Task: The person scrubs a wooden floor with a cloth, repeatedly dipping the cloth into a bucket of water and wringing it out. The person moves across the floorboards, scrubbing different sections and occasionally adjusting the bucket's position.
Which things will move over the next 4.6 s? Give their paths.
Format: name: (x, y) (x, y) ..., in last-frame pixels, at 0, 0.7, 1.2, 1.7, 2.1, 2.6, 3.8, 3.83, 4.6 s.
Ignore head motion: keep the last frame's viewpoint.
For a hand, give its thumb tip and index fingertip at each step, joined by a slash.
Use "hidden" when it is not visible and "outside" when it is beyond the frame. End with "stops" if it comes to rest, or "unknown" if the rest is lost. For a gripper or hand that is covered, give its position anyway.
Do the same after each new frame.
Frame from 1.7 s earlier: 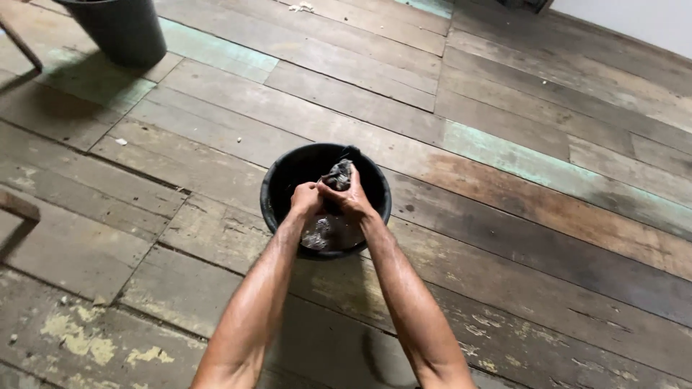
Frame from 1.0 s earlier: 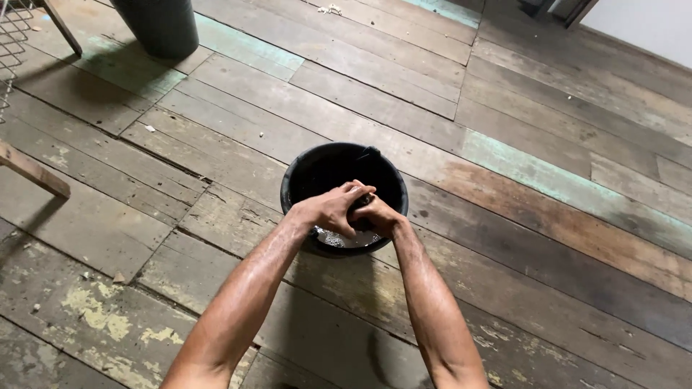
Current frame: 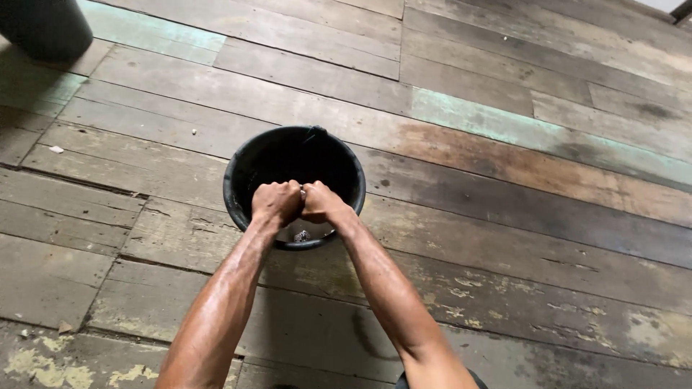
dark gray cloth: (302, 194) (298, 182) (294, 182) (300, 177) (377, 170) (538, 246) outside outside (665, 385)
left hand: (293, 200)/(289, 194) (290, 186)/(292, 182) (288, 186)/(288, 185) (290, 185)/(294, 174) (377, 199)/(380, 148) (532, 244)/(553, 230) outside outside (640, 380)/(643, 367)
right hand: (301, 212)/(302, 203) (304, 188)/(304, 182) (302, 191)/(304, 185) (306, 188)/(309, 177) (378, 170)/(379, 157) (558, 237)/(543, 240) outside outside/(685, 369) outside/(681, 363)

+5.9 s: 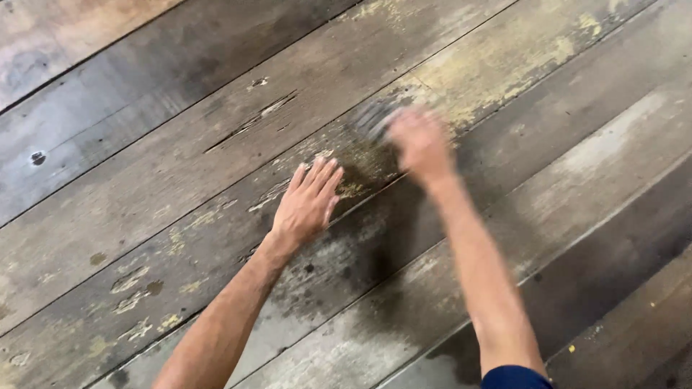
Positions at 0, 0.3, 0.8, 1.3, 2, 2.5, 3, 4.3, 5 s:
dark gray cloth: (381, 122) (441, 90) (401, 78) (322, 175) (305, 229) (382, 202) (226, 290) (108, 350) outside
left hand: (338, 198)/(343, 172) (346, 166)/(349, 139) (300, 171)/(303, 145) (300, 208)/(302, 184) (268, 234)/(273, 210) (205, 273)/(204, 250) (129, 337)/(121, 314) outside outside
right hand: (405, 138)/(386, 120) (421, 108)/(433, 84) (399, 97)/(402, 75) (336, 189)/(320, 177) (292, 265)/(280, 255) (367, 232)/(369, 206) (276, 307)/(224, 309) (136, 373)/(112, 363) outside

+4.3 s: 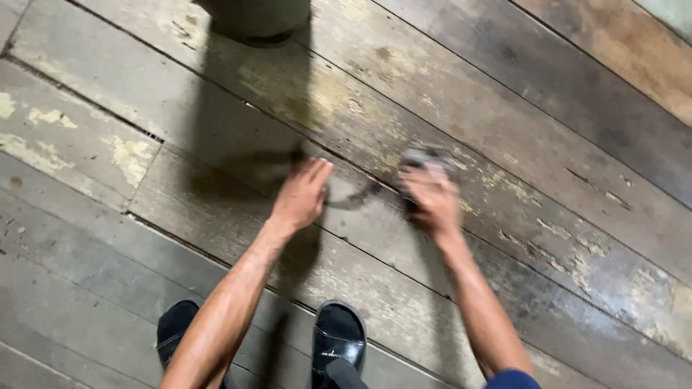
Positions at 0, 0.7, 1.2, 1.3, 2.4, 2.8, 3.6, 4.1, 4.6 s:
dark gray cloth: (422, 173) (282, 113) (423, 172) (420, 173) (391, 149) (318, 119) (306, 118) (417, 169) (309, 127)
left hand: (322, 191)/(332, 166) (245, 168)/(246, 145) (304, 176)/(310, 154) (295, 177)/(302, 162) (297, 161)/(309, 141) (276, 160)/(282, 137) (251, 173)/(253, 152) (310, 186)/(319, 164) (263, 169)/(270, 146)
right hand: (413, 200)/(405, 177) (263, 150)/(245, 122) (407, 212)/(408, 177) (390, 203)/(391, 175) (362, 177)/(359, 147) (319, 152)/(307, 140) (284, 154)/(266, 123) (417, 210)/(405, 182) (292, 162)/(275, 137)

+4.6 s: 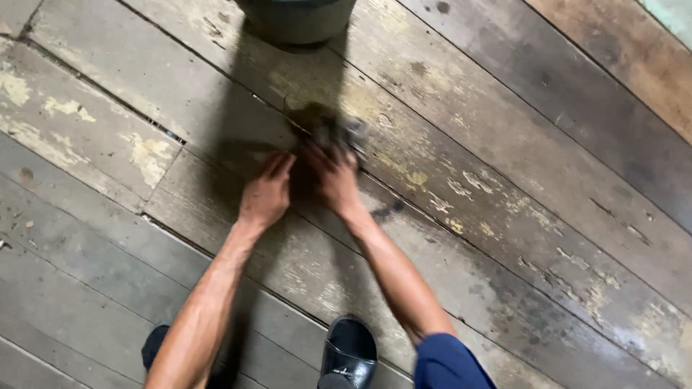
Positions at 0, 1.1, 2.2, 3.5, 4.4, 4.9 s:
dark gray cloth: (337, 136) (267, 128) (235, 117) (405, 213) (202, 146) (420, 235)
left hand: (287, 177)/(296, 153) (225, 201)/(226, 179) (198, 199)/(197, 181) (357, 192)/(365, 171) (207, 195)/(204, 172) (366, 209)/(379, 192)
right hand: (316, 171)/(302, 145) (260, 165)/(238, 140) (224, 152)/(216, 136) (428, 214)/(452, 198) (213, 162)/(202, 138) (433, 260)/(438, 236)

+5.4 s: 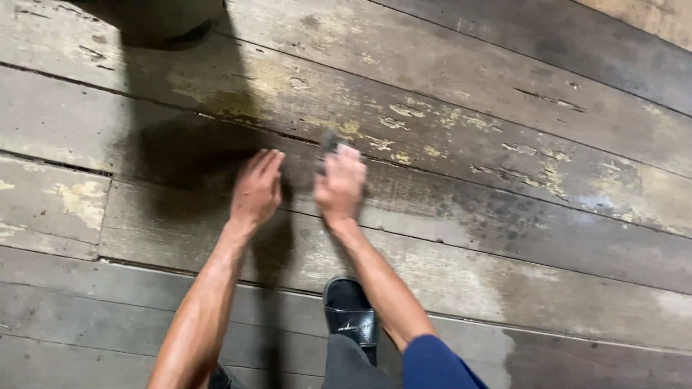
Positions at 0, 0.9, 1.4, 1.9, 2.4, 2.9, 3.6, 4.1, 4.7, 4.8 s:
dark gray cloth: (335, 149) (436, 150) (348, 132) (333, 57) outside outside outside (442, 112) (519, 227) (537, 229)
black plastic water bucket: (162, 22) (162, 22) (162, 22) (162, 22) outside outside outside (389, 77) (472, 187) (459, 184)
left hand: (277, 173)/(283, 154) (349, 172)/(357, 152) (290, 149)/(294, 132) (261, 24)/(263, 21) outside outside outside outside (427, 99)/(418, 111) (407, 84)/(407, 87)
right hand: (319, 172)/(328, 153) (428, 164)/(438, 146) (351, 140)/(340, 121) (314, 38)/(312, 30) outside outside outside (471, 87)/(477, 102) (556, 226)/(549, 244) (574, 217)/(572, 235)

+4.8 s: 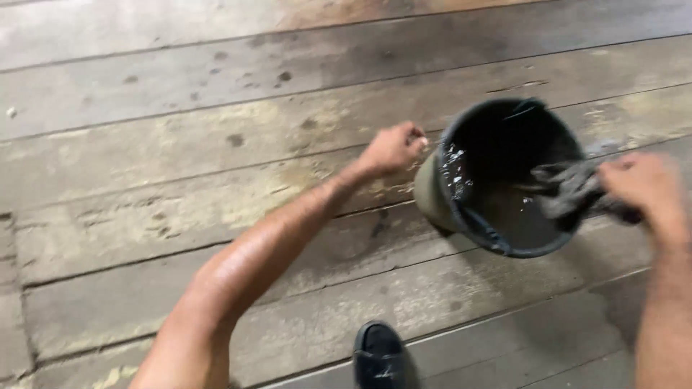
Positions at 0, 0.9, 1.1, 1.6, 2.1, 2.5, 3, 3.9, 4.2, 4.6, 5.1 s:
dark gray cloth: (578, 191) (251, 205) (62, 300) (313, 234) (132, 273) (207, 307) (132, 338) (322, 292) outside (255, 317) (39, 387)
left hand: (425, 140)/(422, 140) (105, 265)/(112, 256) outside (107, 282)/(115, 281) (10, 355)/(21, 340) (113, 348)/(114, 344) (120, 367)/(84, 338) (128, 327)/(140, 309) (24, 384)/(41, 369) (84, 367)/(95, 367) outside
right hand: (604, 169)/(610, 182) (239, 220)/(235, 208) (73, 298)/(41, 280) (304, 251)/(303, 244) (142, 271)/(136, 248) (201, 328)/(197, 318) (133, 322)/(137, 314) (314, 309)/(315, 304) outside (258, 327)/(253, 298) outside

